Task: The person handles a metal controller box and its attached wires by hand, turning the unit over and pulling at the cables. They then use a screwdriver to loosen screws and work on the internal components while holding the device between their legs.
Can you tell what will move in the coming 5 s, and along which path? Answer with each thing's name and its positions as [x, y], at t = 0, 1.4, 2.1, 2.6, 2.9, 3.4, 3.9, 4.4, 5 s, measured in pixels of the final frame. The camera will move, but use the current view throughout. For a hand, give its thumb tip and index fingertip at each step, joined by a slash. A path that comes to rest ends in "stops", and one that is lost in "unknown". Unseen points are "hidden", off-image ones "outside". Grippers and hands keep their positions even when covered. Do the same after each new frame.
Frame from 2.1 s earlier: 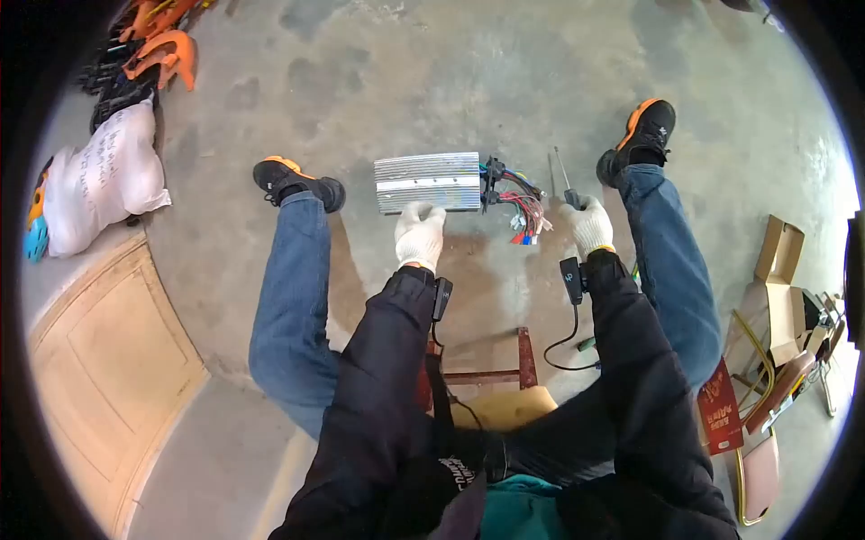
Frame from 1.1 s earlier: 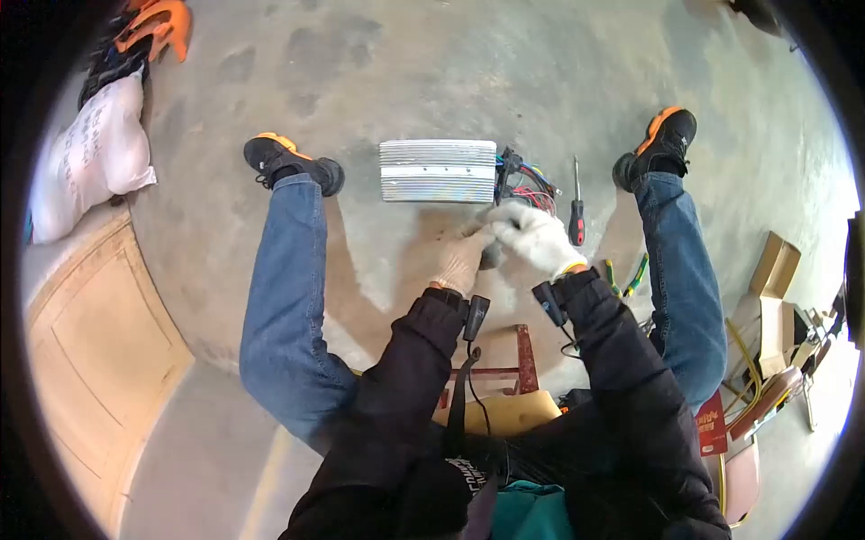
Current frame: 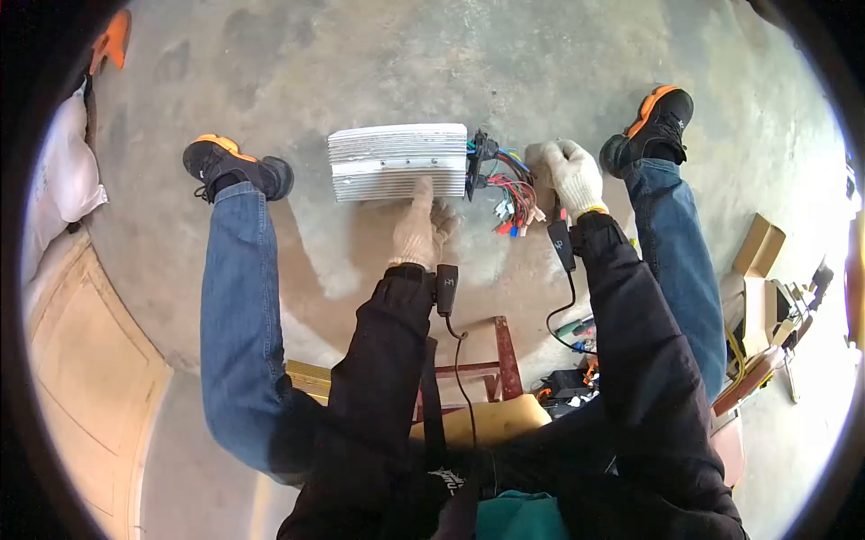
finned metal controller box with colored wires: [404, 162] [387, 191] [356, 261] [353, 267] [345, 269] stops
left hand: [423, 179]/[436, 194] [323, 171]/[341, 184] [340, 240]/[384, 230] [336, 260]/[365, 249] [331, 260]/[364, 249] [333, 259]/[361, 245] [329, 254]/[356, 246] [329, 250]/[359, 237] [319, 252]/[354, 236]
right hand: [548, 145]/[548, 152] [444, 209]/[450, 194] [386, 270]/[415, 298] [393, 264]/[443, 226] [383, 278]/[437, 227] [382, 276]/[430, 232] [383, 265]/[436, 236] [377, 271]/[434, 250] [364, 271]/[421, 244]

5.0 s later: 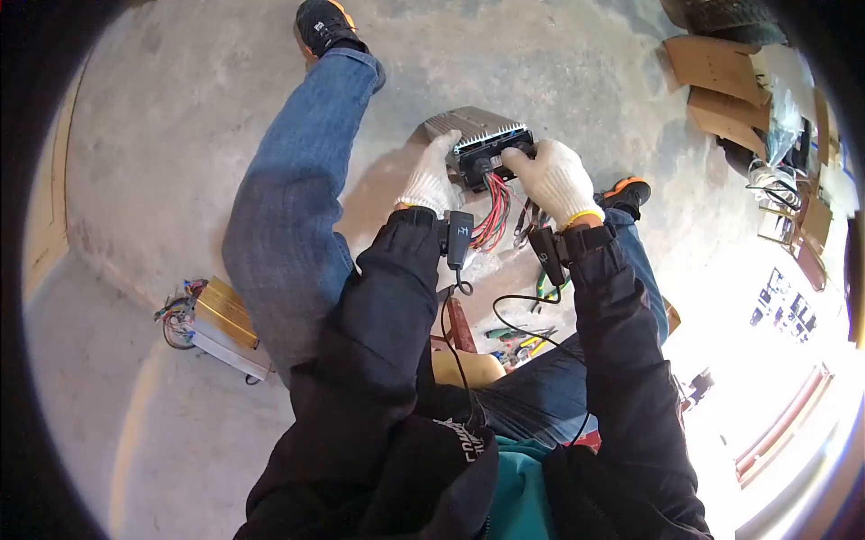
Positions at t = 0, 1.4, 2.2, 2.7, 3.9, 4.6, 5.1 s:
finned metal controller box with colored wires: [478, 143] [509, 163] [487, 138] [494, 124] [547, 175] [525, 167] [518, 163]
left hand: [456, 128]/[462, 141] [458, 132]/[478, 150] [440, 117]/[457, 130] [499, 81]/[479, 100] [511, 163]/[500, 150] [501, 173]/[502, 131] [486, 171]/[500, 133]
right hand: [509, 152]/[532, 164] [525, 197]/[529, 185] [510, 160]/[503, 159] [497, 155]/[452, 152] [589, 203]/[574, 178] [561, 196]/[547, 176] [533, 203]/[530, 184]

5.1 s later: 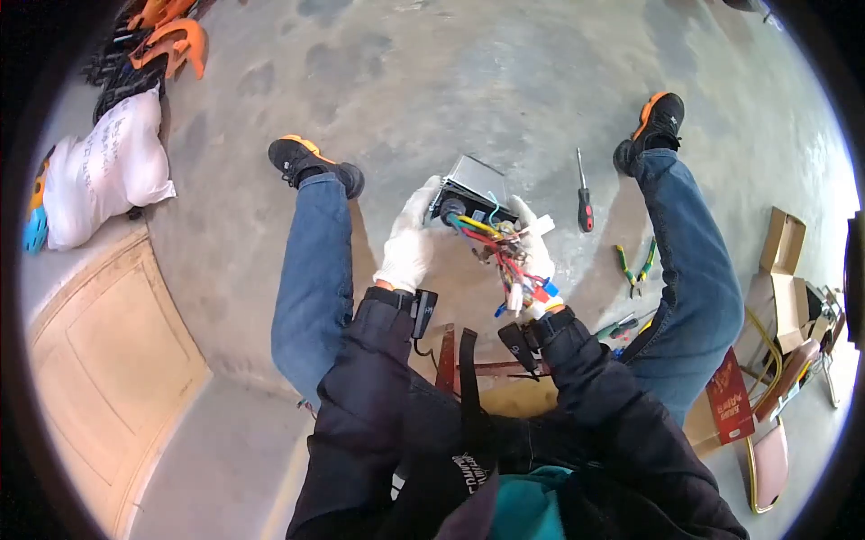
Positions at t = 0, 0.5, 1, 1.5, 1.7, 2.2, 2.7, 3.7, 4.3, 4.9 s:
finned metal controller box with colored wires: [474, 194] [488, 197] [495, 205] [485, 184] [485, 177] [483, 192] [475, 206] [480, 201] stops
left hand: [442, 226]/[437, 182] [450, 229]/[445, 188] [466, 238]/[452, 204] [454, 202]/[435, 178] [455, 193]/[441, 172] [455, 210]/[450, 189] [453, 229]/[443, 207] [460, 230]/[446, 210] [460, 233]/[453, 217] [455, 228]/[448, 219]
right hand: [512, 223]/[510, 199] [530, 219]/[521, 198] [547, 201]/[524, 194] [521, 193]/[510, 172] [534, 181]/[526, 168] [477, 208]/[482, 190] [534, 220]/[518, 202] [507, 220]/[519, 190] [494, 231]/[510, 192] [507, 212]/[511, 179]

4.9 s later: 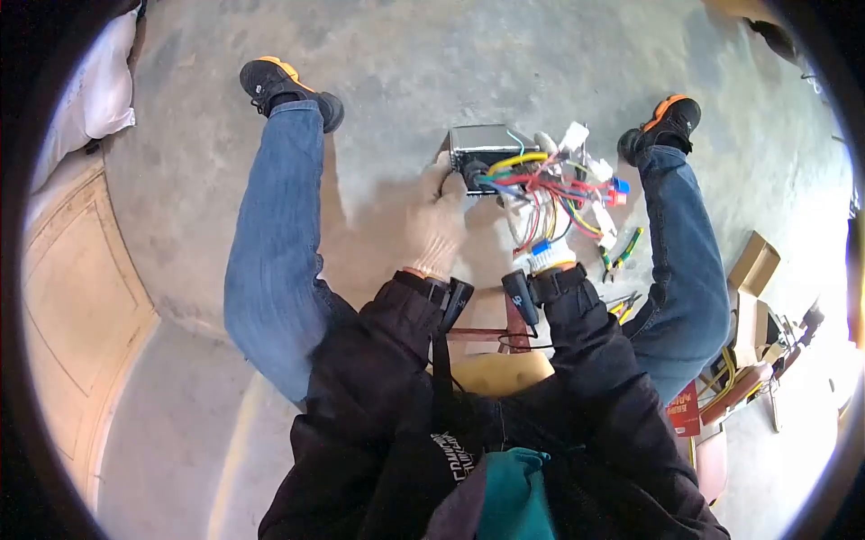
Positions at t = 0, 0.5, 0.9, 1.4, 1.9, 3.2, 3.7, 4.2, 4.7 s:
finned metal controller box with colored wires: [489, 155] [484, 122] [491, 122] [494, 167] [508, 165] [505, 159] [499, 129] [480, 113] [488, 94]
left hand: [452, 182]/[442, 171] [431, 133]/[450, 128] [446, 122]/[462, 132] [457, 164]/[480, 161] [497, 159]/[513, 167] [491, 160]/[520, 168] [472, 141]/[459, 138] [444, 112]/[445, 108] [448, 96]/[446, 87]
right hand: [517, 176]/[525, 141] [500, 118]/[528, 108] [499, 123]/[520, 113] [509, 204]/[520, 187] [536, 202]/[559, 160] [550, 189]/[560, 148] [507, 142]/[516, 133] [494, 117]/[515, 111] [495, 100]/[505, 107]

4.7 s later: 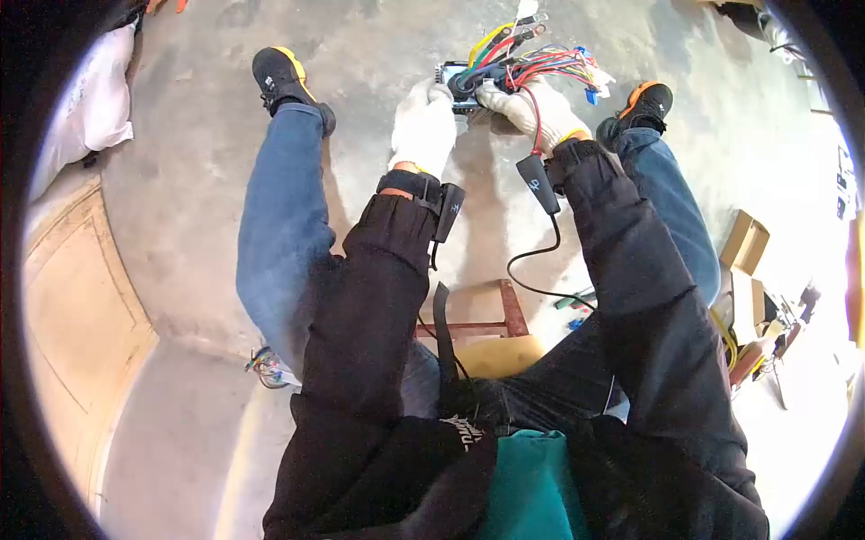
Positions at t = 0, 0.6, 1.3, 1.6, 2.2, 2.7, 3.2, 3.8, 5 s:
finned metal controller box with colored wires: [470, 85] [477, 96] [486, 94] [478, 89] [469, 107] stops
left hand: [435, 87]/[433, 83] [446, 93]/[438, 93] [468, 113]/[458, 99] [443, 86]/[447, 95] [443, 95]/[458, 93] [444, 106]/[452, 97] [438, 121]/[437, 116] [450, 121]/[441, 121] [445, 129]/[431, 125]
right hand: [476, 88]/[487, 96] [483, 100]/[494, 114] [484, 101]/[507, 120] [473, 98]/[502, 111] [482, 104]/[496, 103] [485, 121]/[502, 122] [481, 144]/[497, 138] [484, 174]/[495, 164] [490, 144]/[508, 113]

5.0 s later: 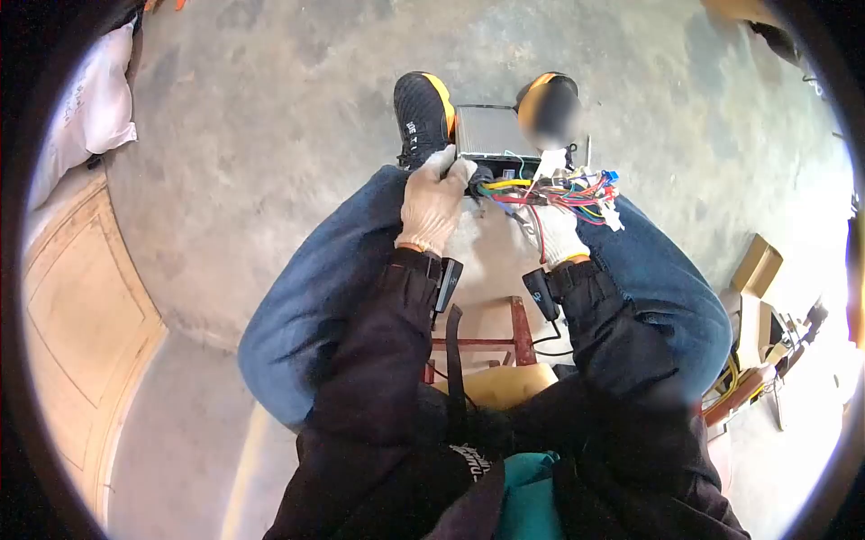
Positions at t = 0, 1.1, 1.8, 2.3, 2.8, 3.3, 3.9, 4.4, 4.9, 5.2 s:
left hand: [463, 166]/[448, 155] [461, 161]/[457, 138] [458, 160]/[447, 144] [476, 193]/[437, 155] [493, 194]/[440, 151] [488, 191]/[444, 149] [487, 202]/[444, 161] [499, 199]/[447, 157] [459, 157]/[470, 144] [478, 159]/[468, 146]
right hand: [512, 182]/[532, 146] [503, 174]/[531, 141] [510, 170]/[524, 140] [505, 191]/[514, 174] [506, 195]/[518, 188] [509, 193]/[522, 183] [505, 195]/[519, 189] [504, 197]/[525, 193] [515, 192]/[530, 190] [529, 196]/[538, 187]

